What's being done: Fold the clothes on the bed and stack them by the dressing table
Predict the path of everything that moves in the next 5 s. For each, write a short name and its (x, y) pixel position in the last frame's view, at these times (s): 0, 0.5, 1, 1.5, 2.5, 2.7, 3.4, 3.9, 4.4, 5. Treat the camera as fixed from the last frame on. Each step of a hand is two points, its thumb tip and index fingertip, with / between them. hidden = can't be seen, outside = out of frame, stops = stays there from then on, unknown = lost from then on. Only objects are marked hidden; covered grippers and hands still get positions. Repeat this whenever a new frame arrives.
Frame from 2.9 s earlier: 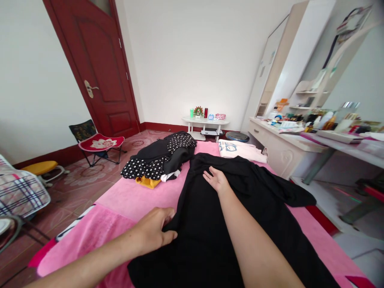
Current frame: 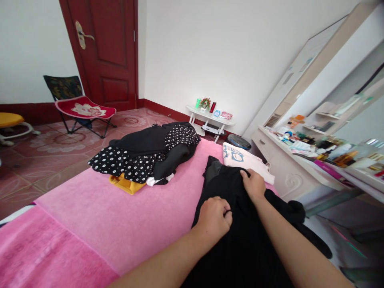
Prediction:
black long-sleeved top: (240, 222) (242, 225) (238, 281) outside (248, 274) (240, 259) (244, 239) (249, 251) (246, 284) (244, 287)
left hand: (226, 213)/(229, 215) (224, 218)/(232, 217) (219, 214)/(231, 214) (220, 283)/(230, 255) (234, 220)/(236, 201) (229, 212)/(227, 196) (229, 211)/(229, 196) (229, 212)/(227, 194) (217, 193)/(217, 184) (216, 192)/(217, 185)
right hand: (242, 172)/(242, 173) (215, 178)/(212, 171) (238, 225)/(231, 212) (240, 257)/(228, 242) (246, 246)/(237, 230) (251, 237)/(245, 218) (282, 215)/(277, 208) (291, 179)/(291, 179) outside/(217, 249) (253, 277)/(246, 245)

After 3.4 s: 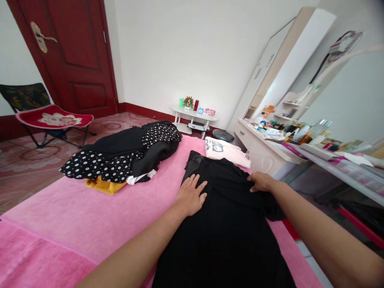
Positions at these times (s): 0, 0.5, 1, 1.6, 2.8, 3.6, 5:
black long-sleeved top: (222, 216) (224, 223) (215, 246) (217, 252) (217, 234) (218, 231) (221, 232)
left hand: (207, 194)/(207, 182) (206, 194)/(205, 181) (193, 179)/(195, 172) (192, 179)/(195, 173) (196, 185)/(198, 175) (205, 173)/(210, 171) (207, 205)/(212, 197)
right hand: (253, 190)/(249, 185) (252, 157)/(253, 158) (189, 261)/(186, 221) (222, 240)/(217, 218) (204, 211)/(208, 194) (207, 208)/(211, 192) (309, 157)/(304, 152)

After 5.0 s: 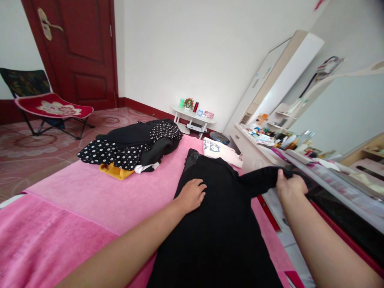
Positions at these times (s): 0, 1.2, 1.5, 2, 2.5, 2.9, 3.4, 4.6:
black long-sleeved top: (215, 214) (210, 229) (204, 225) (200, 212) (201, 204) (200, 217) (193, 224) (196, 227)
left hand: (205, 193)/(208, 188) (198, 162)/(202, 159) (192, 149)/(197, 146) (208, 183)/(209, 173) (204, 182)/(200, 172) (203, 183)/(199, 173) (197, 181)/(197, 176) (188, 215)/(197, 205)
right hand: (287, 157)/(284, 154) (254, 263)/(247, 232) (226, 268)/(220, 234) (219, 192)/(216, 187) (209, 165)/(213, 162) (208, 168)/(213, 165) (202, 186)/(208, 176) (205, 187)/(207, 179)

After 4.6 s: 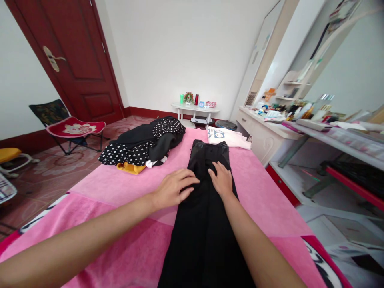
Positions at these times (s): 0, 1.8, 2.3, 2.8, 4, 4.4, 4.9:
black long-sleeved top: (206, 204) (210, 204) (209, 203) (210, 204) (209, 204) (212, 193) (216, 183)
left hand: (194, 192)/(201, 184) (221, 184)/(218, 181) (209, 178)/(209, 174) (209, 178)/(208, 173) (211, 177)/(207, 180) (213, 178)/(207, 166) (211, 174)/(207, 166)
right hand: (211, 170)/(213, 163) (235, 163)/(227, 161) (227, 168)/(229, 161) (222, 171)/(223, 165) (228, 206)/(226, 212) (212, 160)/(210, 154) (212, 151)/(214, 147)

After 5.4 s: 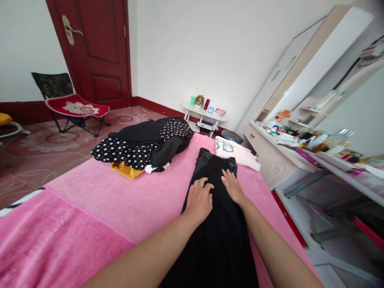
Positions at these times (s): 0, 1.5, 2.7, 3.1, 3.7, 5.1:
black long-sleeved top: (219, 216) (221, 250) (227, 265) outside (219, 194) (219, 194)
left hand: (210, 195)/(215, 188) outside outside outside (222, 198)/(220, 185) unknown
right hand: (222, 177)/(223, 170) outside outside outside (226, 200)/(225, 188) (228, 200)/(227, 189)

